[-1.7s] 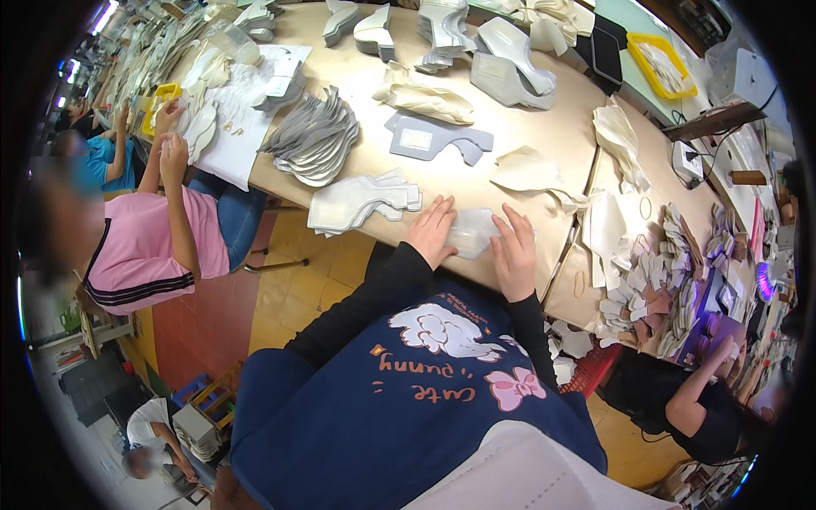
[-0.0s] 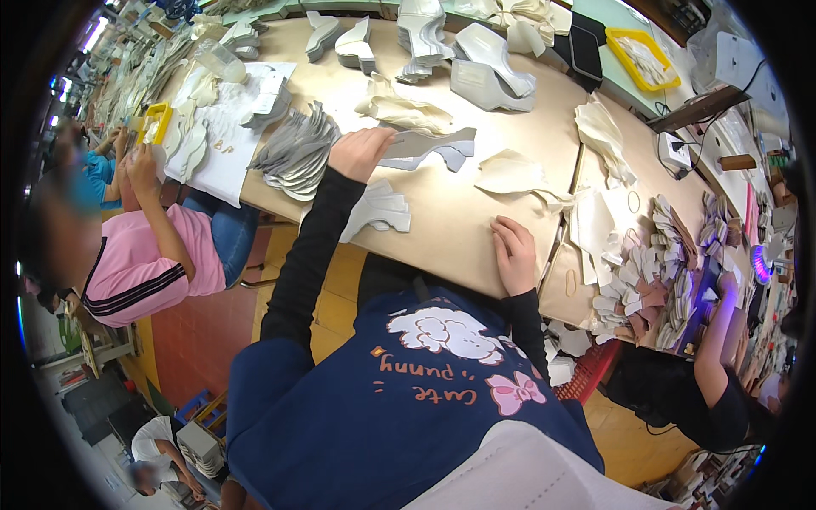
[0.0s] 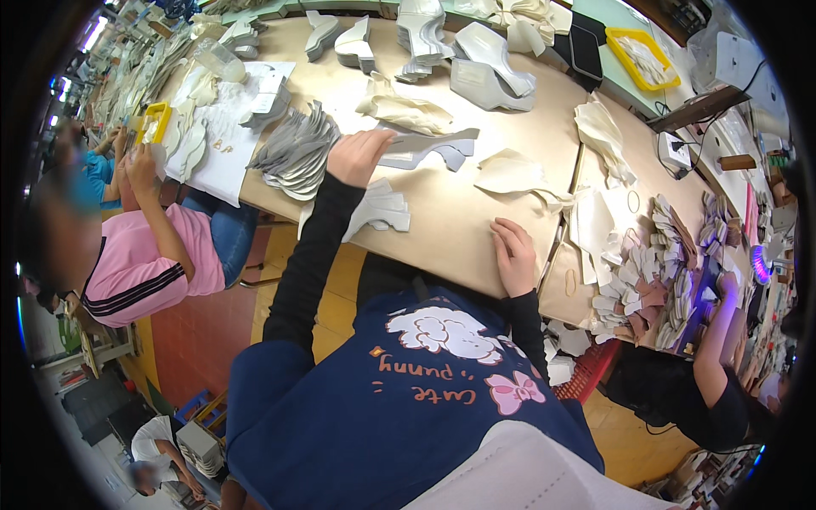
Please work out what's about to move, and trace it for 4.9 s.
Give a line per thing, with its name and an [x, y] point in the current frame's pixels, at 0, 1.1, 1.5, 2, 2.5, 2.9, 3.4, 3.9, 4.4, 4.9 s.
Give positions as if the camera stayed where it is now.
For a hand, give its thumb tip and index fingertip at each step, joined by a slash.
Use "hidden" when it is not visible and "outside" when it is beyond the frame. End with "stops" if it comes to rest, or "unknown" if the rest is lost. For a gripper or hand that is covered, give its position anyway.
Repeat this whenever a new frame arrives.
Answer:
grey shoe panel with rectangular patch: [421, 144] [487, 229] [499, 222] [498, 226] [498, 222] [494, 238] [474, 245] stops
left hand: [387, 148]/[392, 139] [462, 236]/[457, 219] [479, 252]/[471, 232] [476, 252]/[464, 244] [476, 247]/[458, 236] [472, 248]/[453, 235] [450, 231]/[454, 220] [462, 232]/[464, 219] [462, 232]/[463, 228] [466, 234]/[466, 231]
right hand: [500, 235]/[497, 226] [481, 247]/[483, 239] [497, 248]/[498, 241] [500, 249]/[504, 246] [497, 247]/[500, 242] [493, 256]/[497, 249] [476, 234]/[486, 205] [478, 240]/[487, 213] [479, 241]/[487, 214] [477, 239]/[482, 219]

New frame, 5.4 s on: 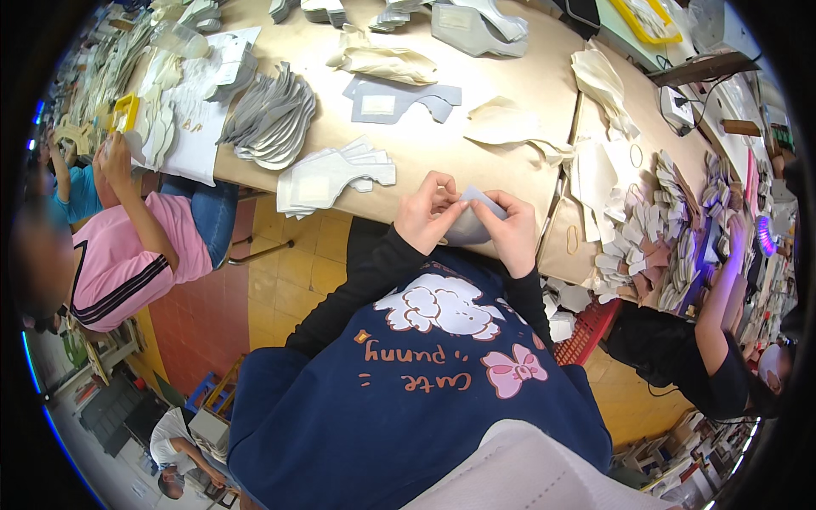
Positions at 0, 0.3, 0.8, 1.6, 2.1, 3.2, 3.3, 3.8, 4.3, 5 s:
grey shoe panel with rectangular patch: [472, 217] [474, 220] [475, 208] [480, 197] [484, 177] [488, 189] [489, 198] [493, 198] [497, 203] [491, 224]
left hand: [460, 205]/[449, 190] [465, 210]/[452, 188] [457, 199]/[451, 191] [452, 209]/[456, 193] [464, 195]/[463, 183] [462, 189]/[460, 177] [462, 190]/[462, 177] [464, 193]/[468, 186] [474, 202]/[470, 196] [467, 207]/[438, 182]
right hand: [475, 203]/[473, 200] [479, 202]/[474, 203] [483, 204]/[489, 173] [502, 193]/[506, 177] [480, 199]/[481, 189] [508, 189]/[527, 165] [506, 188]/[530, 151] [487, 201]/[495, 174] [488, 201]/[497, 183] [486, 214]/[492, 193]

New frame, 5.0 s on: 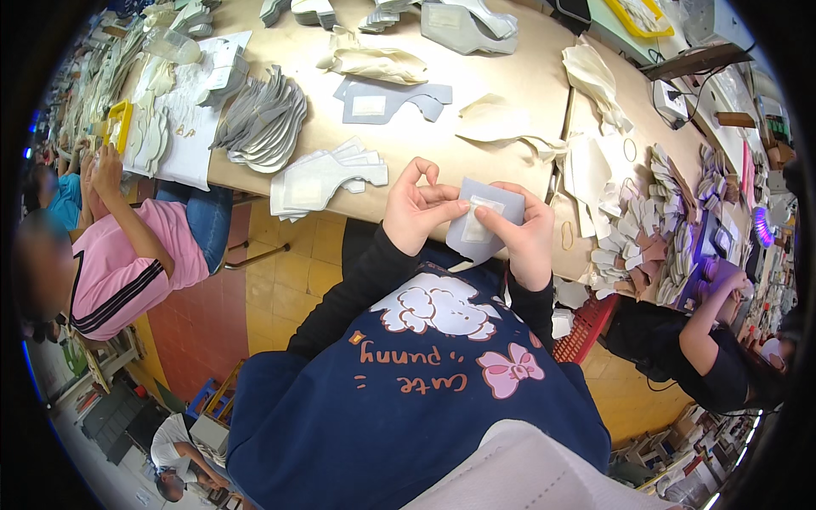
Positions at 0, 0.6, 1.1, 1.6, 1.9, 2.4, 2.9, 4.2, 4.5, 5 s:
grey shoe panel with rectangular patch: [485, 222] [479, 225] [478, 226] [477, 225] [477, 226] [472, 199] [471, 202] [473, 194] stops
left hand: [459, 205]/[430, 181] [458, 209]/[437, 187] [460, 209]/[434, 185] [462, 209]/[440, 183] [459, 207]/[435, 192] [430, 207]/[433, 191] [435, 194]/[439, 186] [470, 133]/[469, 117] [471, 135]/[474, 120] [471, 135]/[474, 122]
right hand: [478, 211]/[485, 190] [475, 214]/[478, 197] [473, 216]/[476, 198] [473, 217]/[476, 201] [471, 220]/[474, 199] [521, 178]/[527, 157] [468, 140]/[479, 134] [484, 123]/[484, 125] stops

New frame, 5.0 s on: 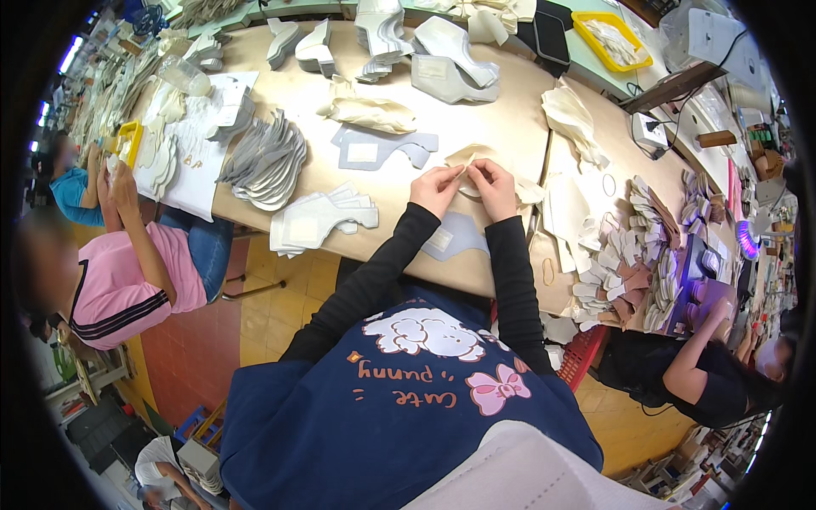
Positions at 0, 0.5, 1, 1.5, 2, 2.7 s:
thin white lining piece: [474, 158] [474, 156] [479, 156] [512, 181] [598, 252] [438, 247]
left hand: [457, 180]/[459, 167] [458, 182]/[461, 168] [461, 181]/[467, 171] [458, 183]/[461, 165] [483, 207]/[488, 180] [428, 246]/[435, 230]
right hand: [469, 168]/[468, 169] [471, 167]/[470, 170] [472, 169]/[471, 172] [529, 179]/[518, 167] [602, 262]/[604, 241] [456, 248]/[453, 233]

